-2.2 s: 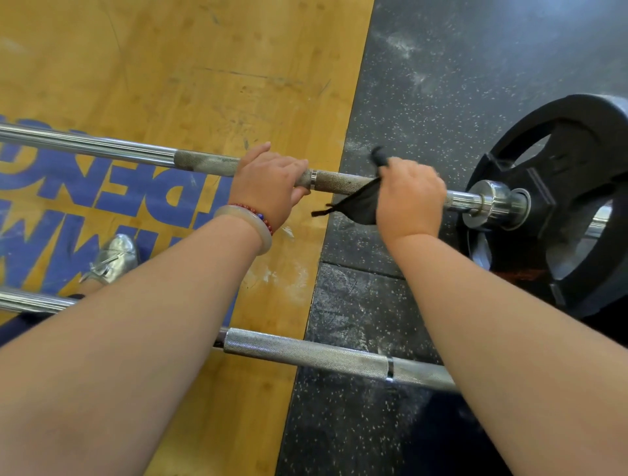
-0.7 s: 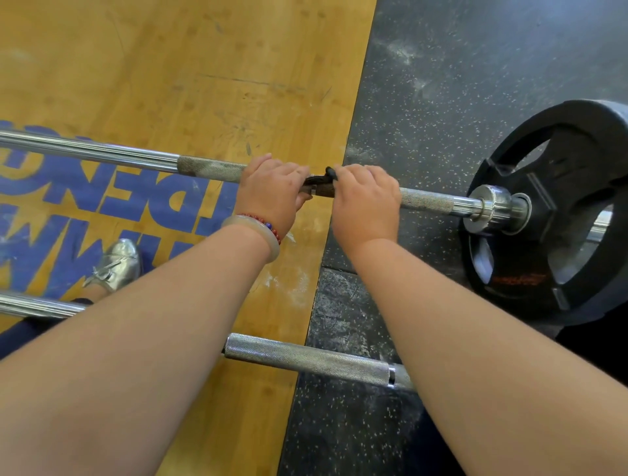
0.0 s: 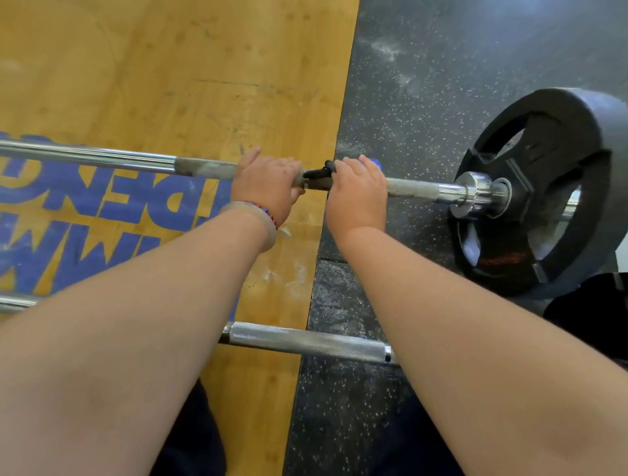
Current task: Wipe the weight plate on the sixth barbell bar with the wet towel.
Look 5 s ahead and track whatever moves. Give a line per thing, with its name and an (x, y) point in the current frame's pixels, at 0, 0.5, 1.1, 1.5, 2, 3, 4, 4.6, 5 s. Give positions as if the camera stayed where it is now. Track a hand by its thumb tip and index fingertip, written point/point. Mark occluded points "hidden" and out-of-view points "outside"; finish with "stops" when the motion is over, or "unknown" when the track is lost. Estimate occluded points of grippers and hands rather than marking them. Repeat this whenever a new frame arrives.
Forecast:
blue and black towel: (343, 174) (265, 161) (261, 176) (267, 179) (269, 177) (268, 172) (245, 170) (283, 194) (275, 183)
left hand: (300, 181)/(295, 167) (229, 165)/(240, 146) (262, 162)/(256, 164) (272, 160)/(267, 162) (277, 156)/(271, 166) (282, 166)/(277, 161) (253, 166)/(246, 158) (276, 155)/(267, 175) (281, 199)/(282, 177)
right hand: (343, 170)/(336, 163) (249, 173)/(251, 140) (311, 173)/(317, 168) (312, 170)/(316, 166) (311, 171)/(316, 167) (312, 169)/(319, 169) (305, 171)/(315, 161) (305, 184)/(319, 176) (309, 195)/(325, 164)

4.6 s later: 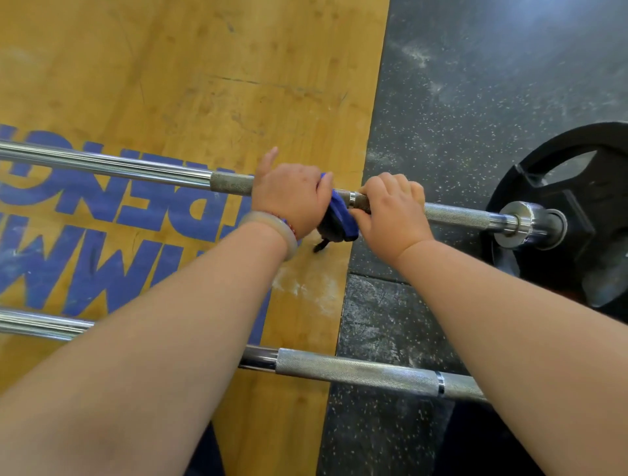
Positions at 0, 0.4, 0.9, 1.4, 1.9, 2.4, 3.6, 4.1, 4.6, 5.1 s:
blue and black towel: (329, 212) (320, 200) (333, 215) (345, 220) (334, 179) (324, 189) (267, 181) (272, 178) (272, 179) (281, 181)
left hand: (326, 172)/(311, 191) (327, 217)/(326, 192) (334, 196)/(322, 178) (325, 183)/(318, 182) (320, 106)/(318, 99) (346, 200)/(348, 179) (274, 168)/(271, 166) (285, 169)/(284, 164) (283, 170)/(282, 167) (301, 177)/(302, 172)
right hand: (353, 202)/(367, 194) (356, 213)/(373, 181) (363, 205)/(373, 193) (371, 205)/(374, 193) (362, 203)/(371, 193) (359, 204)/(370, 193) (372, 208)/(376, 201) (337, 198)/(345, 184) (343, 199)/(347, 195) (349, 202)/(348, 198)

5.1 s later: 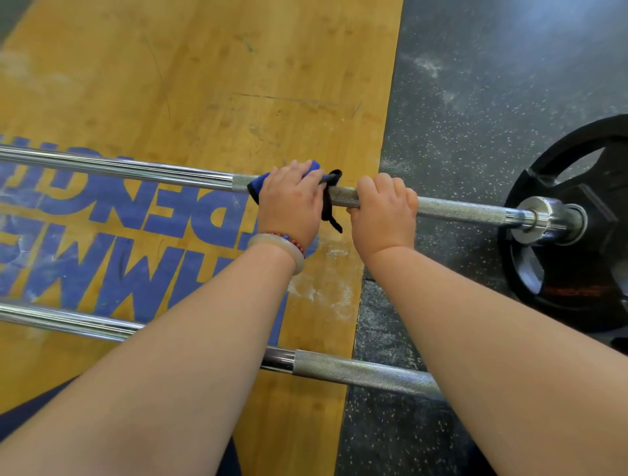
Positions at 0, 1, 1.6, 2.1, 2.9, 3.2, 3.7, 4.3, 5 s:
blue and black towel: (296, 186) (288, 184) (293, 185) (269, 185) (266, 181) (291, 185) (285, 182) (270, 186) (286, 186)
left hand: (315, 183)/(316, 178) (311, 184)/(313, 178) (314, 186)/(314, 181) (292, 188)/(293, 185) (278, 170)/(279, 167) (318, 193)/(319, 188) (284, 184)/(285, 169) (267, 172)/(270, 169) (281, 171)/(277, 171)
right hand: (362, 206)/(361, 202) (347, 208)/(347, 183) (347, 210)/(344, 195) (356, 218)/(351, 203) (339, 210)/(347, 182) (340, 199)/(346, 185) (345, 203)/(353, 195) (352, 207)/(359, 201) (346, 213)/(362, 184)

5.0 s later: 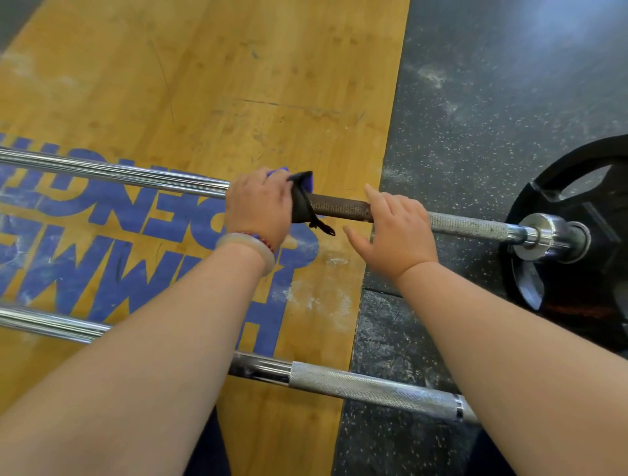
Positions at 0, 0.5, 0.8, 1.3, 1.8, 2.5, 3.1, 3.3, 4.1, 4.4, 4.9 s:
blue and black towel: (289, 194) (313, 196) (324, 194) (335, 199) (345, 200) (337, 206) (333, 205) (338, 200) (343, 203) (323, 216) (307, 193)
left hand: (283, 179)/(280, 178) (317, 196)/(317, 190) (337, 200)/(332, 200) (342, 195)/(339, 198) (347, 219)/(351, 206) (323, 228)/(344, 206) (338, 215)/(353, 199) (342, 211)/(352, 204) (340, 213)/(351, 207) (323, 226)/(331, 222) (312, 197)/(315, 197)
right hand: (348, 223)/(365, 194) (363, 221)/(373, 212) (366, 220)/(375, 214) (371, 219)/(375, 215) (368, 218)/(374, 215) (364, 216)/(373, 211) (369, 219)/(375, 213) (368, 214)/(375, 213) (367, 217)/(376, 216) (362, 218)/(372, 211) (352, 211)/(359, 211)

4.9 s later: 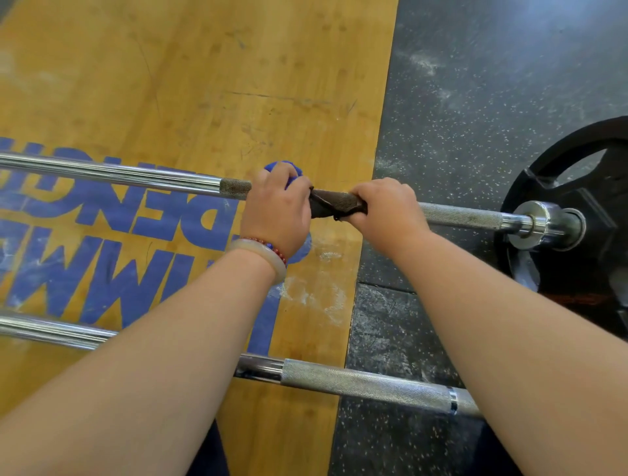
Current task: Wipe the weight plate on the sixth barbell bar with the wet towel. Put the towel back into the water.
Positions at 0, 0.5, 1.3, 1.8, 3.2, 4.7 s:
blue and black towel: (294, 186) (280, 191) (317, 196) (339, 193) outside hidden
left hand: (300, 190)/(303, 190) (278, 189)/(282, 192) (305, 189)/(310, 187) (340, 191)/(343, 197) (556, 66)/outside unknown
right hand: (342, 204)/(350, 203) (347, 208)/(354, 197) (372, 212)/(378, 200) (396, 229)/(429, 177) outside unknown

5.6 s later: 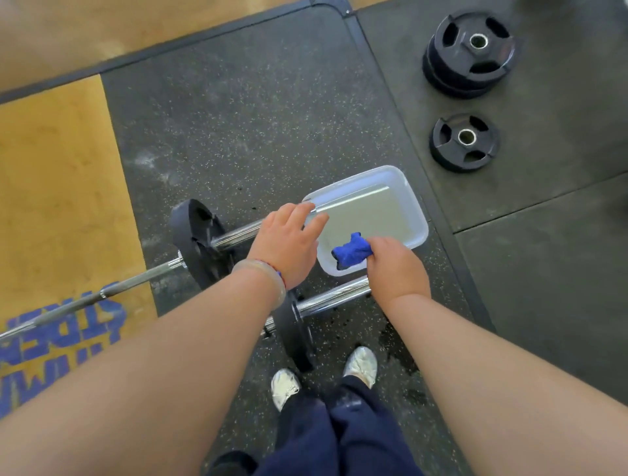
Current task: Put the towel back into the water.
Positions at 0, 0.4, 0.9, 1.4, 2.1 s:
blue and black towel: (355, 252) (377, 261) (402, 247) (392, 245) (387, 248)
left hand: (309, 244)/(316, 216) (346, 255)/(353, 228) (381, 246)/(381, 226) (375, 243)/(375, 226) (370, 241)/(370, 223)
right hand: (380, 250)/(371, 256) (401, 266)/(387, 259) (418, 249)/(407, 241) (402, 245)/(396, 235) (387, 241)/(389, 230)

